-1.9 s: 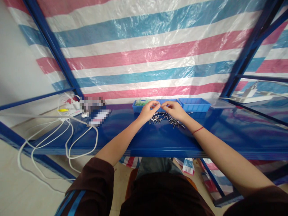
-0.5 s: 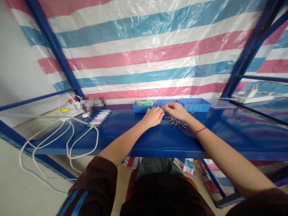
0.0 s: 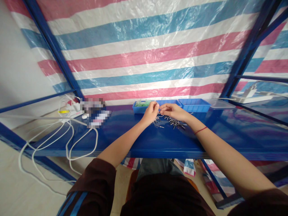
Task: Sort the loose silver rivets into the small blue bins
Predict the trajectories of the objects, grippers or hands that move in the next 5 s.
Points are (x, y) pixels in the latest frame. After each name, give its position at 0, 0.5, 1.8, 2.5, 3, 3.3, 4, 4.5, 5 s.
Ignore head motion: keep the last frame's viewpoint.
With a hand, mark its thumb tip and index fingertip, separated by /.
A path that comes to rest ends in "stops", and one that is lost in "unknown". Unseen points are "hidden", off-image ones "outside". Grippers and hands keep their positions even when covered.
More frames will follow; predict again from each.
silver rivet: hidden hidden hidden hidden hidden (162, 111) (161, 107) (162, 107) (163, 103)
left hand: (158, 105)/(158, 107) (160, 107)/(161, 110) (161, 118)/(161, 116) (159, 121)/(160, 121) (161, 120)/(162, 122) (161, 113)/(162, 115) (161, 106)/(162, 108) (162, 110)/(162, 109) (161, 112)/(161, 107)
right hand: (160, 113)/(158, 111) (163, 105)/(163, 106) (185, 99)/(188, 100) (178, 98)/(176, 101) (170, 101)/(168, 106) (164, 107)/(164, 110) (163, 107)/(163, 108) (163, 107)/(163, 108) (166, 106)/(167, 108)

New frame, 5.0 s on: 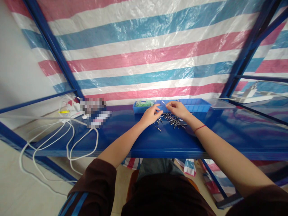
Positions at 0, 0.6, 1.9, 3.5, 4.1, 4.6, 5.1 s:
left hand: (162, 112)/(162, 107) (157, 119)/(163, 120) (163, 113)/(163, 114) (162, 110)/(163, 109) (161, 109)/(162, 107) (162, 121)/(166, 121) (164, 114)/(165, 115)

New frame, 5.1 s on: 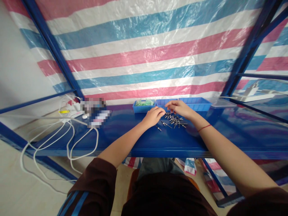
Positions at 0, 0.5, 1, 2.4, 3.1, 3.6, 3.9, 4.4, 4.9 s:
silver rivet: (165, 111) (161, 108) (161, 106) hidden hidden hidden hidden hidden hidden
left hand: (164, 113)/(165, 115) (160, 108)/(162, 110) (161, 108)/(161, 107) (170, 125)/(171, 126) (162, 109)/(163, 109) (163, 109)/(165, 110) (161, 107)/(161, 107) (171, 124)/(172, 118) (168, 121)/(169, 122)
right hand: (168, 108)/(166, 107) (161, 108)/(161, 109) (163, 107)/(161, 107) (177, 98)/(175, 101) (165, 109)/(162, 108) (162, 107)/(162, 108) (163, 107)/(162, 109) (189, 97)/(187, 100) (183, 97)/(180, 99)

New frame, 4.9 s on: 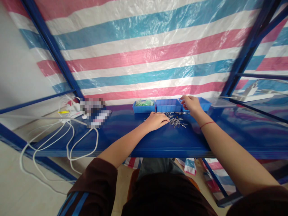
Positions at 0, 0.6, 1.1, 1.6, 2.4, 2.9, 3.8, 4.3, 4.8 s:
silver rivet: hidden hidden hidden hidden hidden (162, 113) (162, 107) (164, 106) hidden
left hand: (168, 121)/(169, 122) (167, 120)/(169, 120) (163, 110)/(164, 110) (162, 109)/(161, 108) (170, 125)/(170, 123) (162, 114)/(163, 116) (161, 106)/(162, 106) (162, 109)/(162, 109) (171, 124)/(170, 115)
right hand: (183, 97)/(180, 100) (176, 100)/(174, 104) (164, 107)/(162, 108) (163, 107)/(162, 108) (184, 98)/(184, 101) (169, 106)/(167, 108) (162, 109)/(163, 113) (164, 104)/(165, 106) (191, 98)/(192, 95)

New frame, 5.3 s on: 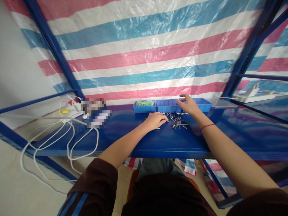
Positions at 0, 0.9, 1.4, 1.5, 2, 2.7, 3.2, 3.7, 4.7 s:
silver rivet: hidden (164, 109) (162, 107) (163, 107) (182, 97) hidden hidden hidden hidden
silver rivet: hidden hidden hidden hidden hidden hidden (164, 110) (163, 106) (183, 96)
left hand: (165, 120)/(168, 122) (164, 111)/(165, 110) (163, 109)/(161, 108) (162, 108)/(161, 107) (163, 113)/(164, 110) (168, 120)/(167, 120) (163, 111)/(163, 109) (161, 105)/(162, 105) (167, 116)/(168, 115)
right hand: (177, 102)/(179, 97) (164, 107)/(165, 107) (164, 107)/(163, 108) (164, 108)/(163, 109) (180, 100)/(181, 103) (169, 107)/(170, 111) (163, 111)/(164, 114) (163, 107)/(164, 110) (186, 98)/(184, 97)

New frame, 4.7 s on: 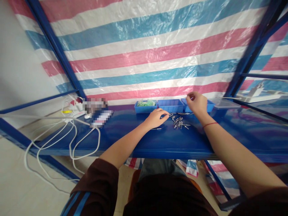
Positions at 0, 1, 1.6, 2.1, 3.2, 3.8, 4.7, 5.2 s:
silver rivet: hidden hidden (158, 108) (164, 108) (165, 108) hidden hidden hidden
left hand: (168, 116)/(169, 115) (154, 101)/(156, 99) (156, 102)/(159, 102) (167, 111)/(169, 112) (164, 110)/(164, 109) (172, 123)/(175, 118) (170, 121)/(174, 121) (165, 111)/(167, 108)
right hand: (188, 98)/(186, 97) (154, 126)/(152, 127) (159, 115)/(158, 117) (165, 106)/(164, 108) (167, 109)/(166, 110) (190, 97)/(189, 100) (175, 103)/(175, 107) (169, 110)/(167, 111)

